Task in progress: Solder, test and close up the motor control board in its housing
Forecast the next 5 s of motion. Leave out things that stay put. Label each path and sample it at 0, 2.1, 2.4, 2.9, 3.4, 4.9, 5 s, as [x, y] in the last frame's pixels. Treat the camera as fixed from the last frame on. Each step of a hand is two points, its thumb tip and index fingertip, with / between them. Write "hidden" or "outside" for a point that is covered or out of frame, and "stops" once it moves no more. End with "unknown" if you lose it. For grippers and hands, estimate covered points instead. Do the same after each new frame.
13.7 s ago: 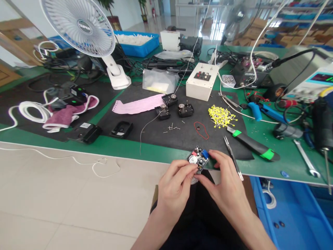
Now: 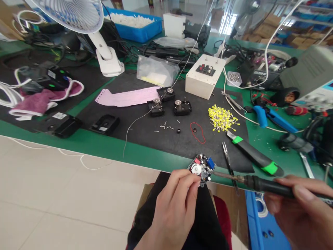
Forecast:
black soldering iron: hidden [271, 181] [265, 179] [260, 176] [258, 176] [239, 160] [238, 160]
left hand: [192, 184]/[200, 180] [190, 187]/[197, 179] [192, 188]/[197, 182] [193, 183]/[198, 182] [192, 184]/[199, 183] [196, 189]/[200, 188] [198, 193]/[206, 197]

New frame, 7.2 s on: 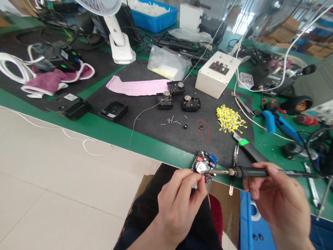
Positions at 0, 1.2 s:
left hand: [197, 179]/[203, 179] [192, 175]/[198, 172]

